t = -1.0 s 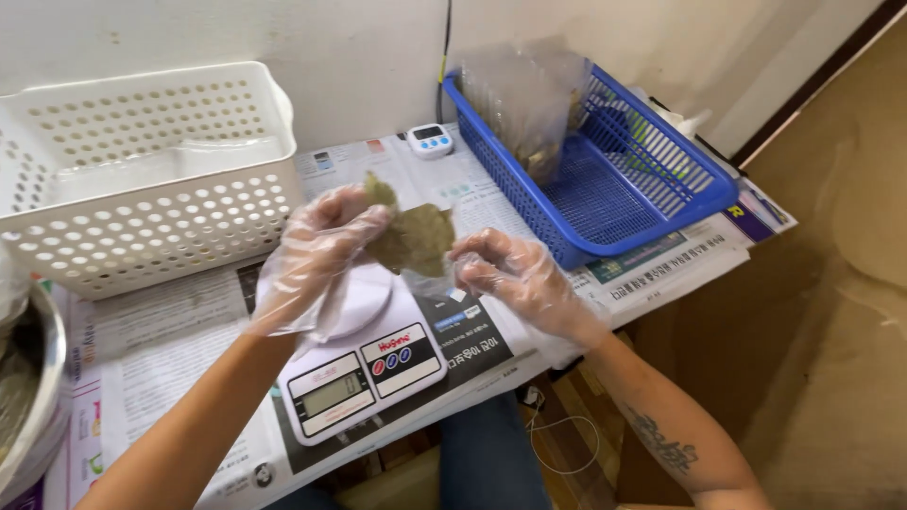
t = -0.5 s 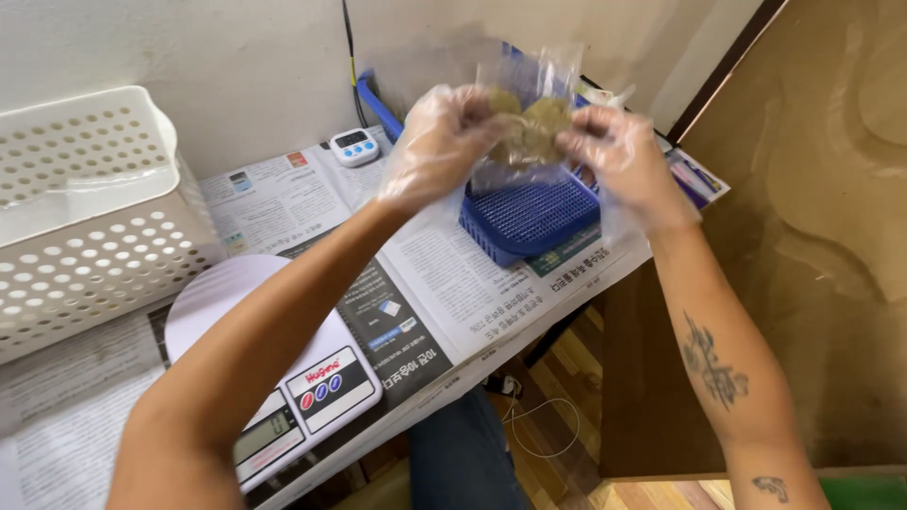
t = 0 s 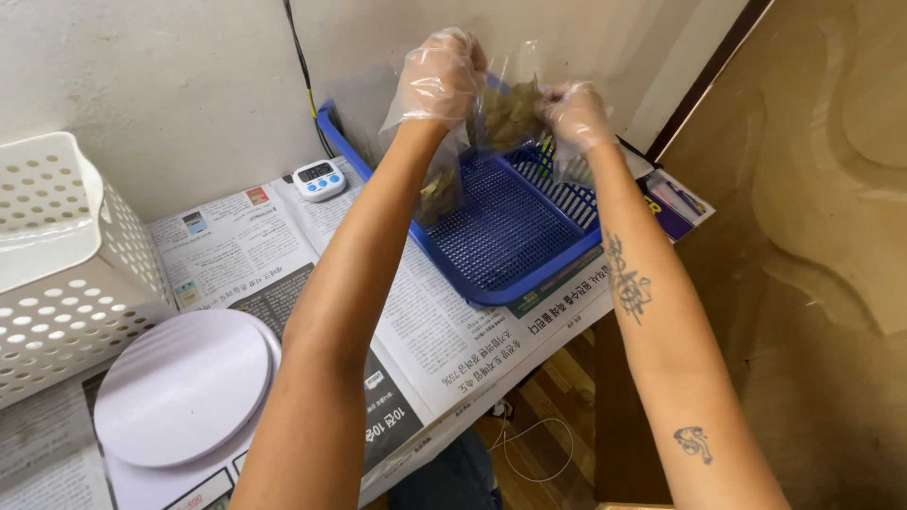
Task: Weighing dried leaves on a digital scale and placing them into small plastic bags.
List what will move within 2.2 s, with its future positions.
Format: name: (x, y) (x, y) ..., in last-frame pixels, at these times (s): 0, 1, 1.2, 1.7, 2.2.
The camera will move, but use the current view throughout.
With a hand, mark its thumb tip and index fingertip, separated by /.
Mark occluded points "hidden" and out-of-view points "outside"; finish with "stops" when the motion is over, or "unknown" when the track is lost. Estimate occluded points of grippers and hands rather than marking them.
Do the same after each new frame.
small clear plastic bag of dried leaves: (510, 112) (473, 127) hidden hidden hidden
left hand: (467, 74)/(479, 75) (456, 74)/(440, 47) (459, 102)/(439, 58) (470, 105)/(451, 64) (468, 115)/(446, 66)
right hand: (537, 112)/(531, 111) (462, 181)/(446, 155) (468, 175)/(454, 156) (468, 166)/(460, 142) (468, 167)/(457, 130)

